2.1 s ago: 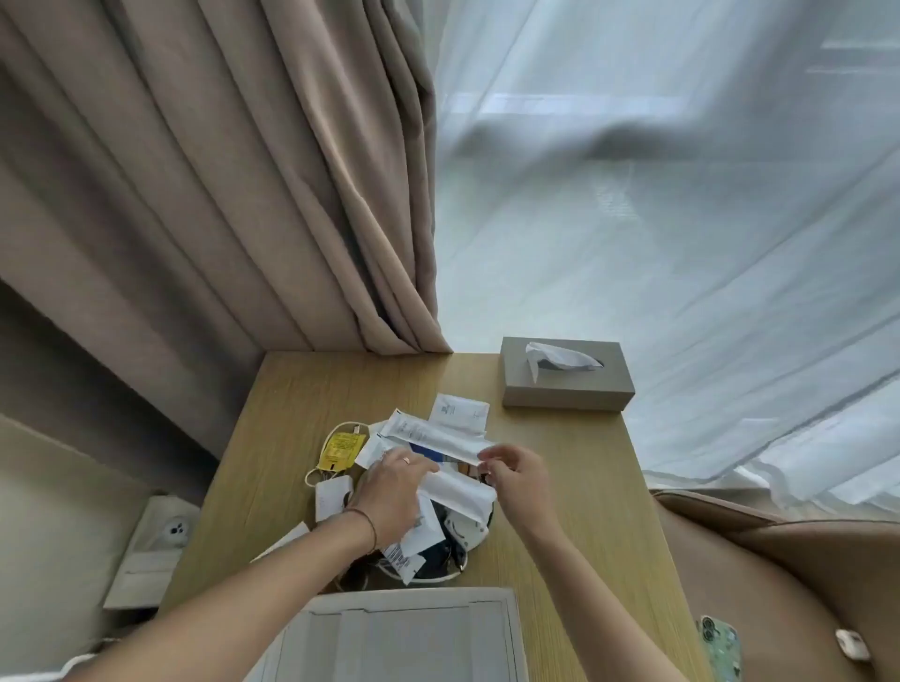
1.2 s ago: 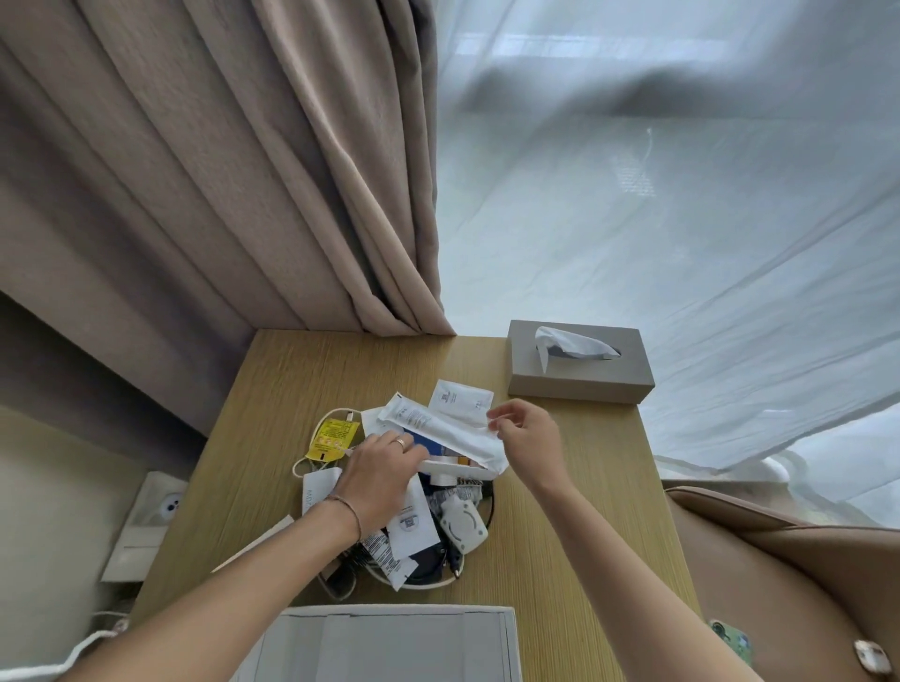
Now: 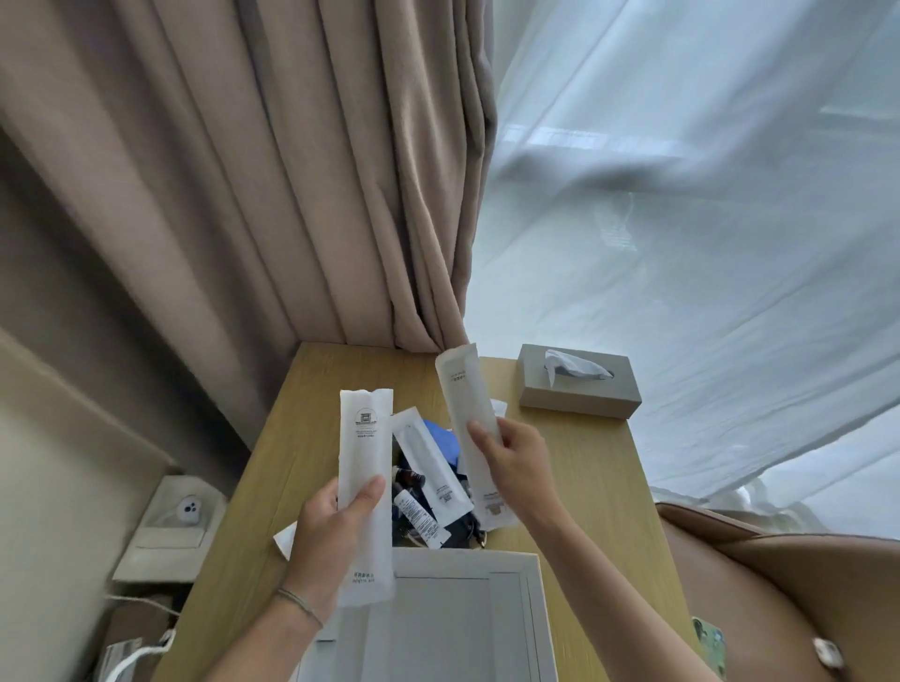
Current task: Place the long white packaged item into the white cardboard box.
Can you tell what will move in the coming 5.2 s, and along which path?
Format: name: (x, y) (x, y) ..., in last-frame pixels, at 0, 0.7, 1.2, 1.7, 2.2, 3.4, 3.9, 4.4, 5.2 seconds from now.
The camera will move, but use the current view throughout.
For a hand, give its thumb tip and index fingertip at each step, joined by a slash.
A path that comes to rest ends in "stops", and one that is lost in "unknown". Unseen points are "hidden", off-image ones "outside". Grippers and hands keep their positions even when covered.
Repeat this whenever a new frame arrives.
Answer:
long white packet: (474, 436) (404, 670) (406, 681) (399, 678) (390, 674) stops
long white packet: (366, 495) (271, 609) (276, 642) outside outside (422, 679) stops
long white packet: (430, 467) (430, 467) (430, 467) (430, 467) (430, 467) (424, 462) (436, 455) (434, 454) (464, 614)
small white sachet: (288, 539) (288, 539) (288, 539) (288, 539) (288, 539) (288, 539) (288, 539) (326, 532) (297, 498)
left hand: (380, 477)/(383, 480) (289, 582)/(296, 571) (294, 613)/(302, 606) (409, 670)/(414, 664) (452, 674)/(445, 649) (363, 540)/(379, 531) (303, 518)/(317, 511) (325, 538)/(312, 502) (298, 505)/(289, 499)
right hand: (469, 421)/(469, 447) (413, 656)/(408, 622) (413, 658)/(421, 678) (479, 616)/(472, 629) (484, 615)/(481, 583) (446, 478)/(446, 449) (438, 474)/(442, 435) (430, 459)/(433, 452) (458, 631)/(457, 597)

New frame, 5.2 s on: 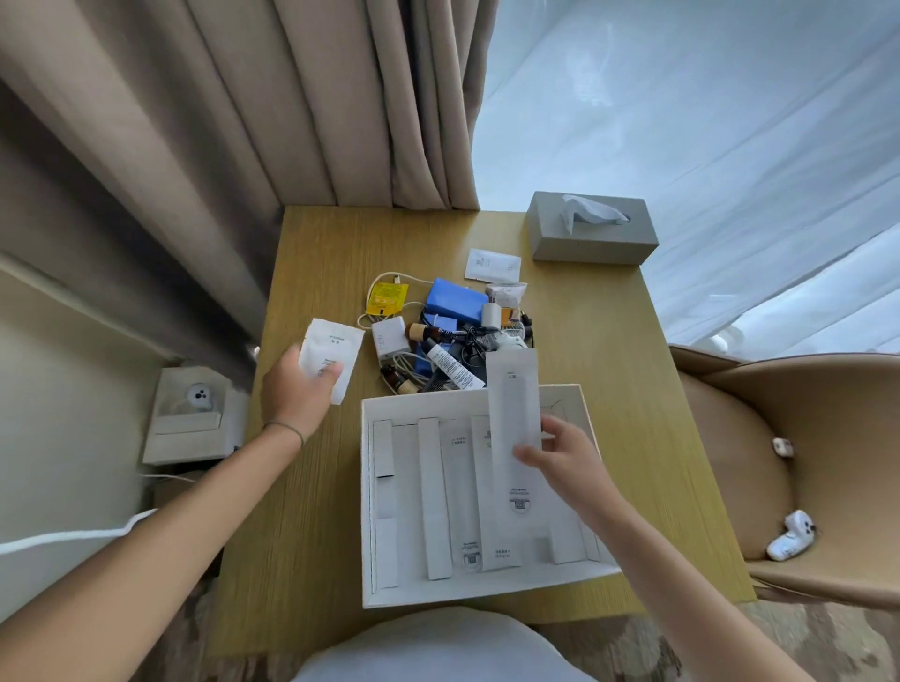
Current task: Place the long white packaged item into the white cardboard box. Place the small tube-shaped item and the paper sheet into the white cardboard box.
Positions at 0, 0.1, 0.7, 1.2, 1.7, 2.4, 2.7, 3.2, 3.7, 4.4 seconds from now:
long white packet: (516, 439) (517, 452) (515, 482) (513, 468) (513, 490) stops
small white sachet: (329, 360) (326, 349) (398, 378) (454, 465) (472, 510) (474, 528) stops
white tube with black cap: (450, 367) (450, 367) (450, 367) (450, 367) (450, 367) (450, 367) (450, 367) (450, 367) (462, 378) (456, 300)
left hand: (336, 363)/(325, 359) (337, 351)/(324, 347) (408, 381)/(401, 359) (460, 468)/(458, 449) (464, 487)/(461, 472) (468, 496)/(481, 468) (489, 451)/(508, 431) (456, 346)/(474, 340) (450, 364)/(468, 352) (469, 311)/(463, 298)
right hand: (516, 451)/(510, 425) (519, 460)/(513, 436) (532, 478)/(543, 495) (519, 487)/(517, 463) (516, 488)/(513, 461) (535, 439)/(528, 397) (542, 385)/(534, 348) (537, 317)/(520, 308) (539, 298)/(525, 295) (508, 265)/(496, 252)

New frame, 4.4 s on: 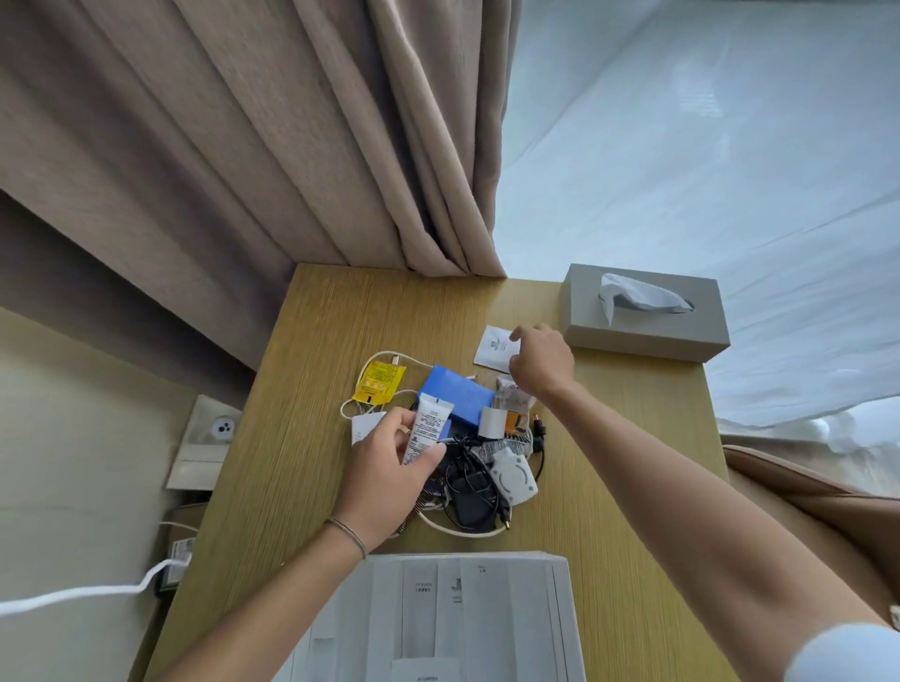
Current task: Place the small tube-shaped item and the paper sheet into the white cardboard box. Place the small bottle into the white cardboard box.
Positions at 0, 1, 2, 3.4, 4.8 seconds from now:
small white sachet: (499, 350) (477, 336) (430, 628) (417, 623) (417, 623)
white tube with black cap: (425, 430) (380, 461) (329, 631) outside outside
left hand: (439, 447)/(432, 432) (395, 466)/(387, 446) (340, 614)/(334, 602) outside/(350, 674) (344, 496)/(351, 474)
right hand: (523, 358)/(512, 339) (491, 353)/(499, 351) (435, 639)/(431, 620) (454, 617)/(447, 623) (403, 443)/(403, 424)

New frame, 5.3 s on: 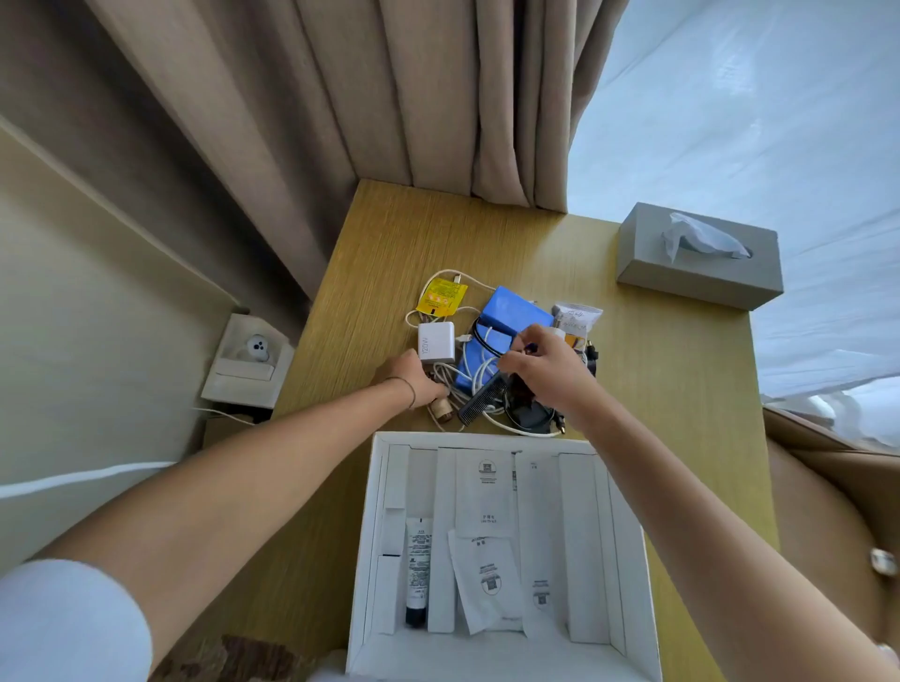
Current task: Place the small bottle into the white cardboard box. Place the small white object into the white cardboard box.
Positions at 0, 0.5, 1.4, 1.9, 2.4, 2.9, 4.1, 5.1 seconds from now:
small brown bottle: (529, 350) (490, 442) (422, 488) stops
small brown bottle: (439, 406) (410, 410) (335, 427) (387, 480) hidden hidden (428, 515) (428, 515)
rounded white plug-in device: (569, 382) (569, 382) (569, 382) (569, 382) (569, 382) (569, 382) (552, 383) (615, 398)
left hand: (447, 392)/(423, 375) (421, 396)/(412, 394) (348, 431)/(328, 409) (401, 475)/(391, 441) (434, 493)/(429, 481) (446, 489)/(448, 472) (520, 391)/(524, 379) (562, 343)/(563, 328)
right hand: (500, 361)/(510, 359) (488, 435)/(503, 437) (409, 488)/(432, 492) (439, 477)/(444, 494) (496, 500)/(487, 504) (507, 493)/(498, 497) (568, 388)/(566, 370) (610, 399)/(622, 379)

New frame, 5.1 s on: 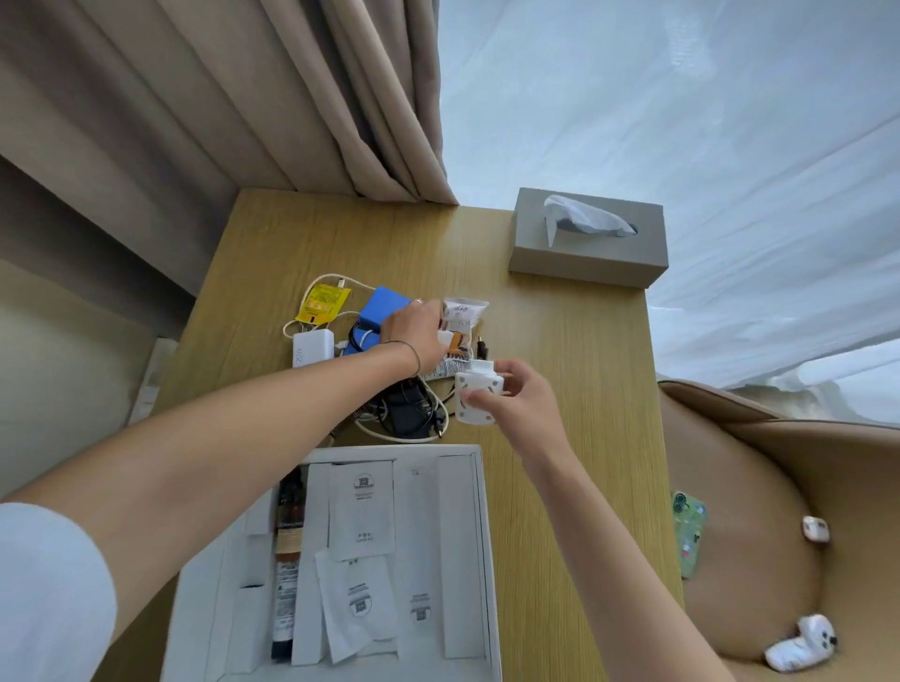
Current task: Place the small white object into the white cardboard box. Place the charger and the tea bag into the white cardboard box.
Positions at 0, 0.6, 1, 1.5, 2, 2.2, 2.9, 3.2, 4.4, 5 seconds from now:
rounded white plug-in device: (477, 394) (436, 437) (408, 570) (421, 618) (429, 615) stops
small white charger: (443, 339) (408, 358) (350, 469) (355, 532) (409, 527) (423, 531) stops
tea bag packet with cup picture: (461, 326) (461, 326) (461, 326) (461, 326) (461, 326) (461, 326) (461, 326) (461, 326) (448, 335) (394, 376)
left hand: (439, 341)/(439, 324) (405, 369)/(409, 346) (355, 479)/(360, 452) (360, 549)/(363, 515) (416, 536)/(405, 507) (424, 536)/(416, 521) (388, 512)/(403, 508) (352, 435)/(358, 431) (291, 359)/(306, 335) (312, 372)/(317, 333)
right hand: (462, 396)/(478, 374) (414, 452)/(431, 410) (391, 591)/(391, 541) (415, 611)/(399, 586) (433, 541)/(407, 518) (441, 540)/(417, 513) (439, 477)/(417, 462) (438, 398)/(415, 385) (449, 328)/(471, 299) (391, 368)/(423, 316)

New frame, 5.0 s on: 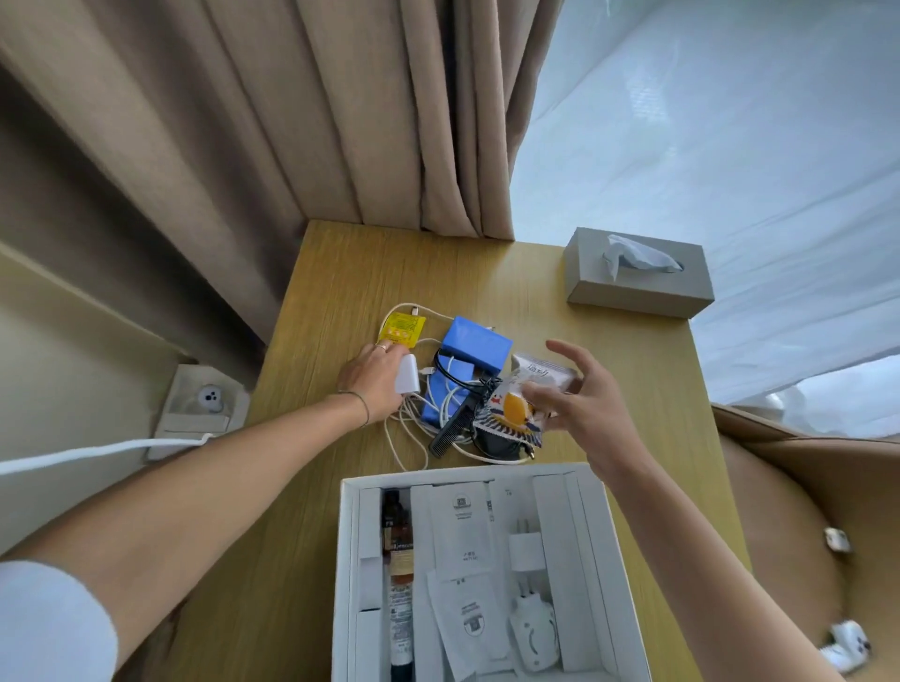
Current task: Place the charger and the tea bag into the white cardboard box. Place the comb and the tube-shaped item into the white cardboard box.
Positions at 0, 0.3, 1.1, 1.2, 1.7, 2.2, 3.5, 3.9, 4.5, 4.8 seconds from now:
large square white charger: (404, 374) (395, 359) (437, 478) (451, 509) (465, 635) (473, 651) stops
tea bag packet with cup picture: (523, 399) (520, 459) (504, 628) (507, 628) stops
black comb: (457, 423) (457, 423) (457, 423) (457, 423) (457, 423) (457, 423) (462, 419) (462, 405) (429, 416) (414, 449)
left hand: (401, 396)/(405, 359) (409, 382)/(389, 346) (458, 506)/(428, 441) (469, 540)/(447, 469) (464, 676)/(470, 586) (491, 668)/(479, 586) (455, 445)/(435, 428) (440, 393)/(452, 393) (396, 397)/(404, 382) (376, 422)/(384, 412)
right hand: (523, 392)/(543, 344) (517, 456)/(512, 424) (508, 598)/(496, 571) (511, 596)/(502, 583) (511, 566)/(497, 545) (527, 562)/(495, 534) (570, 422)/(545, 419) (573, 406)/(547, 404) (530, 401)/(524, 392) (530, 401)/(530, 390)

